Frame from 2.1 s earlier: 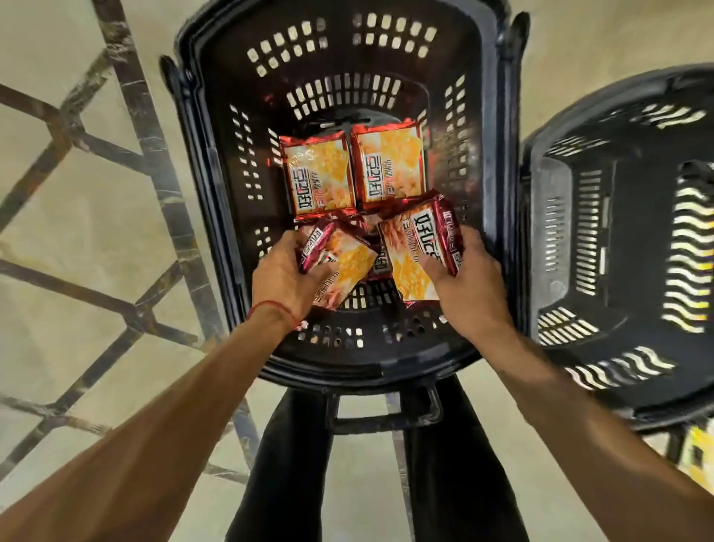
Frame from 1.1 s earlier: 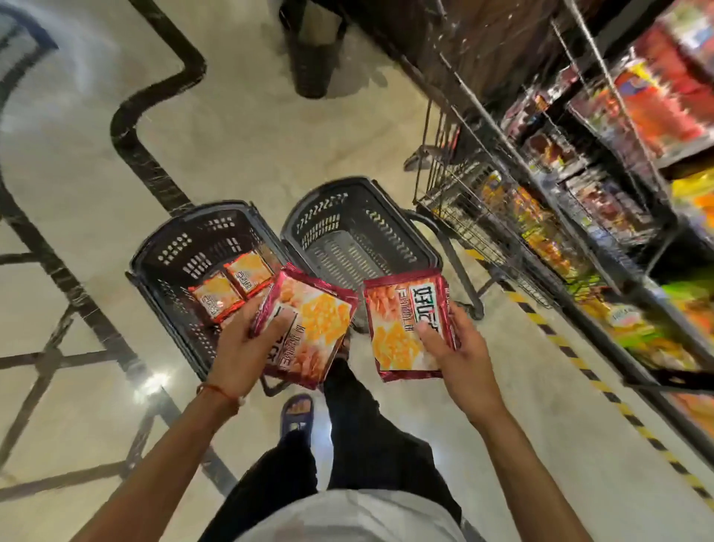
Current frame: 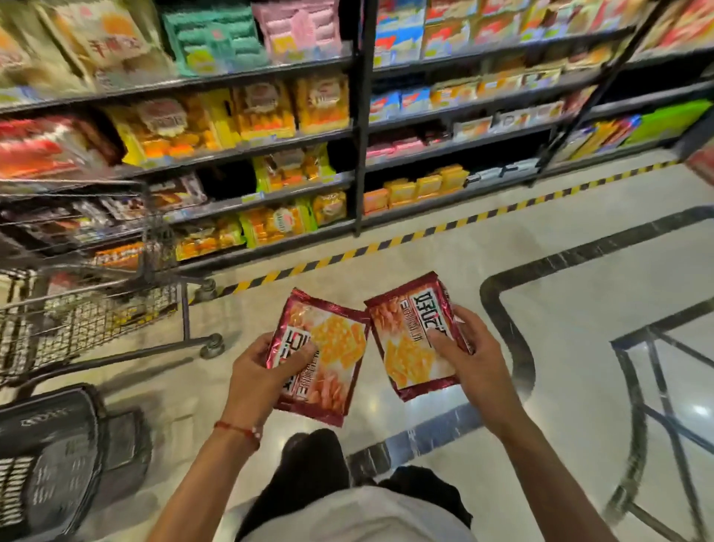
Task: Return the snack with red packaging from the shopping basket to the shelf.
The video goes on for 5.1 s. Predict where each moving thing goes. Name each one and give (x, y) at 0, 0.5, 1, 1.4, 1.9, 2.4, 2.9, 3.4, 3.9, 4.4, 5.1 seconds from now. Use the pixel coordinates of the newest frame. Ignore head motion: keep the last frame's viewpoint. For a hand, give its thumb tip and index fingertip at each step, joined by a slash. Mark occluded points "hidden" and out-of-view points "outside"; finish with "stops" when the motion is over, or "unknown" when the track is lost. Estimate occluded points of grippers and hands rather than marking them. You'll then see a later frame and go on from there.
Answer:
red cracker packet: (318, 356) (469, 182) (564, 85) (624, 26) outside outside outside outside outside outside outside
red cracker packet: (417, 336) (559, 184) (646, 91) (709, 22) outside outside outside outside outside outside outside
left hand: (315, 351)/(302, 341) (467, 178)/(459, 163) (566, 76)/(559, 61) (633, 15)/(621, 2) outside outside outside outside outside outside outside
right hand: (433, 330)/(442, 308) (569, 193)/(586, 181) (652, 99)/(662, 91) (707, 28)/outside outside outside outside outside outside outside outside

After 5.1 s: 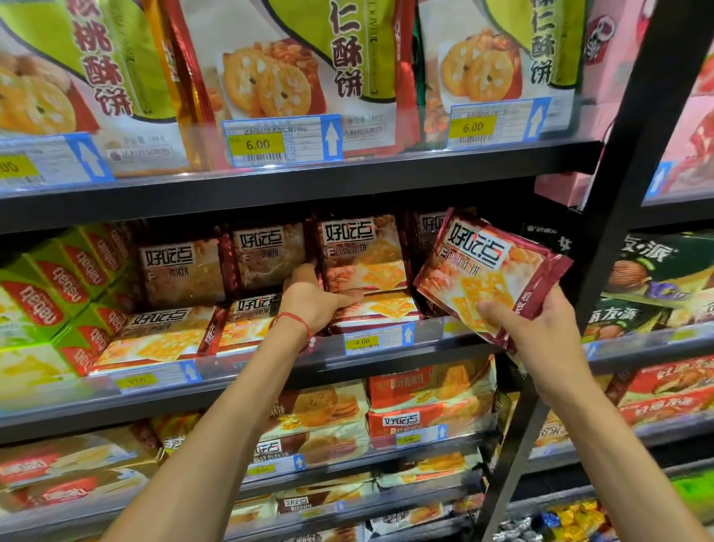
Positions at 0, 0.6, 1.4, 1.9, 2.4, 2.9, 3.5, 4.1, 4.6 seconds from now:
red cracker packet: (360, 255) (359, 244) (360, 241) stops
red cracker packet: (488, 277) (477, 268) (457, 230) (452, 232) (445, 232) stops
left hand: (360, 292)/(320, 275) (345, 281)/(321, 267) (429, 263)/(407, 238) (416, 274)/(410, 259) (417, 263)/(414, 263) (416, 270)/(412, 248) (344, 269)/(320, 283) (340, 275)/(323, 269) (332, 275)/(315, 281)
right hand: (482, 303)/(501, 272) (487, 285)/(502, 264) (464, 264)/(483, 251) (461, 257)/(485, 239) (461, 256)/(476, 246) (467, 261)/(478, 241) (408, 260)/(423, 257) (405, 271)/(399, 255) (403, 267)/(395, 255)

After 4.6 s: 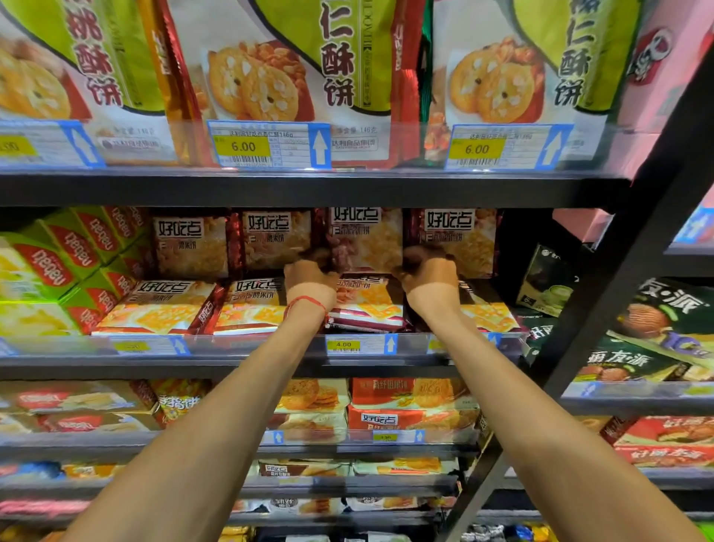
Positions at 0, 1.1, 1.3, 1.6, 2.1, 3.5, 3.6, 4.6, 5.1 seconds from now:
red cracker packet: (364, 238) (343, 259) hidden hidden hidden hidden hidden hidden hidden
left hand: (331, 269)/(315, 271) outside/(126, 493) outside outside unknown
right hand: (404, 271)/(398, 257) (211, 501)/(205, 441) outside outside unknown

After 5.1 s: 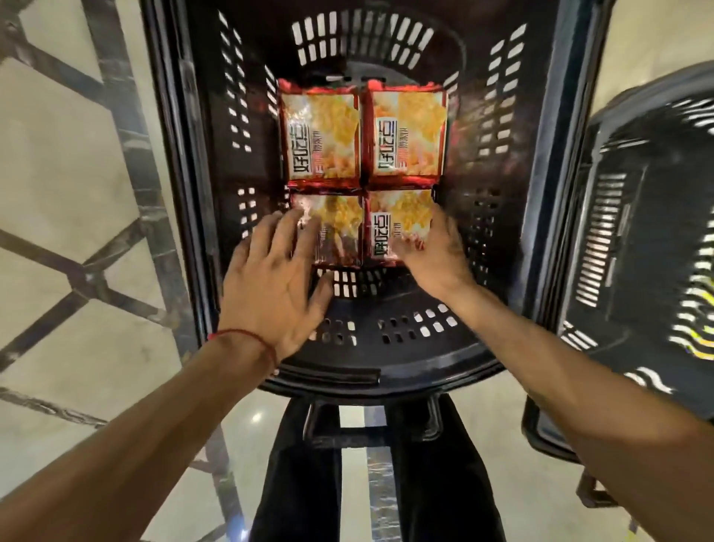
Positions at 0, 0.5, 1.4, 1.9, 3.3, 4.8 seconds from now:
red cracker packet: (328, 229) (328, 229) (324, 227) (330, 226) (426, 394) outside
red cracker packet: (400, 226) (391, 231) (423, 203) (422, 206) hidden outside
left hand: (327, 272)/(305, 215) (323, 268)/(307, 216) (342, 230)/(299, 200) (345, 242)/(294, 220) unknown
right hand: (390, 240)/(426, 201) (383, 235)/(420, 210) (433, 189)/(451, 177) (424, 200)/(447, 180) unknown

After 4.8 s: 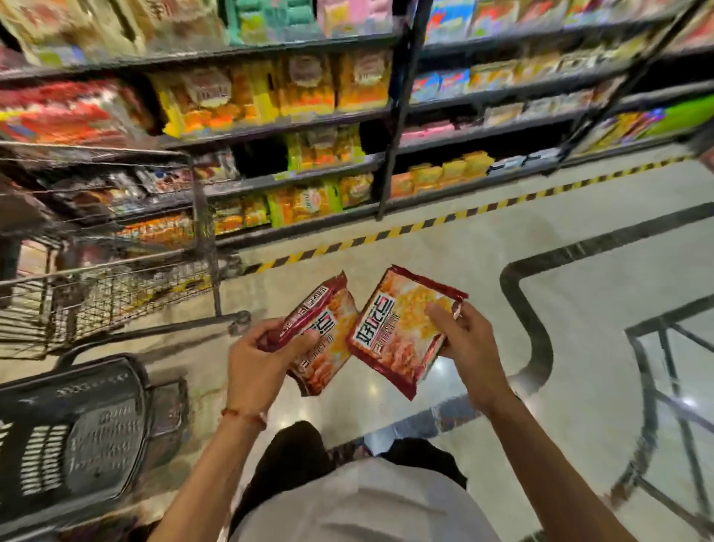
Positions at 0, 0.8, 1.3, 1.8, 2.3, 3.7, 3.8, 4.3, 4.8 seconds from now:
red cracker packet: (316, 334) (503, 119) (602, 77) (661, 21) outside outside outside outside outside
red cracker packet: (406, 329) (585, 120) (676, 76) outside outside outside outside outside outside
left hand: (318, 340)/(300, 327) (492, 86)/(479, 102) (600, 47)/(587, 69) (677, 18)/(642, 30) outside outside outside outside outside
right hand: (429, 308)/(426, 300) (592, 141)/(596, 132) (682, 98)/(676, 91) outside outside outside outside outside outside

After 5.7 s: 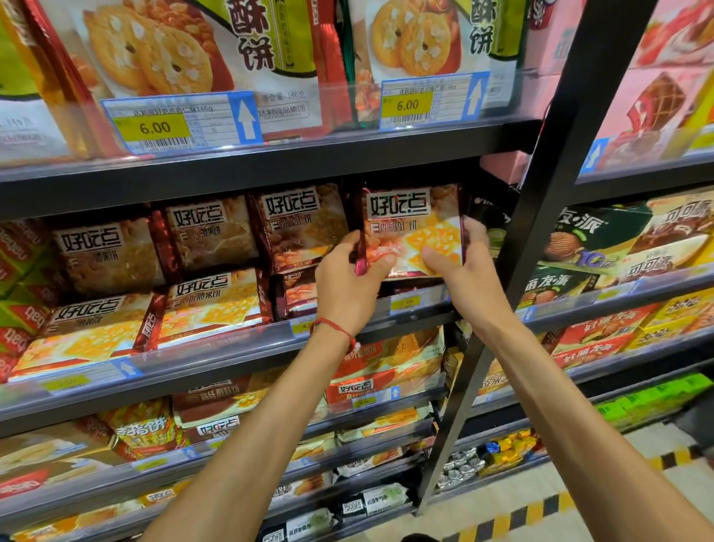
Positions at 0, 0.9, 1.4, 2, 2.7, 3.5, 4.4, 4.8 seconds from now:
red cracker packet: (412, 230) (409, 209) (423, 212) hidden hidden hidden hidden hidden
left hand: (391, 254)/(361, 231) (397, 255)/(365, 230) (330, 375)/(310, 331) outside unknown
right hand: (422, 249)/(442, 225) (426, 246)/(438, 224) (368, 355)/(356, 303) outside unknown

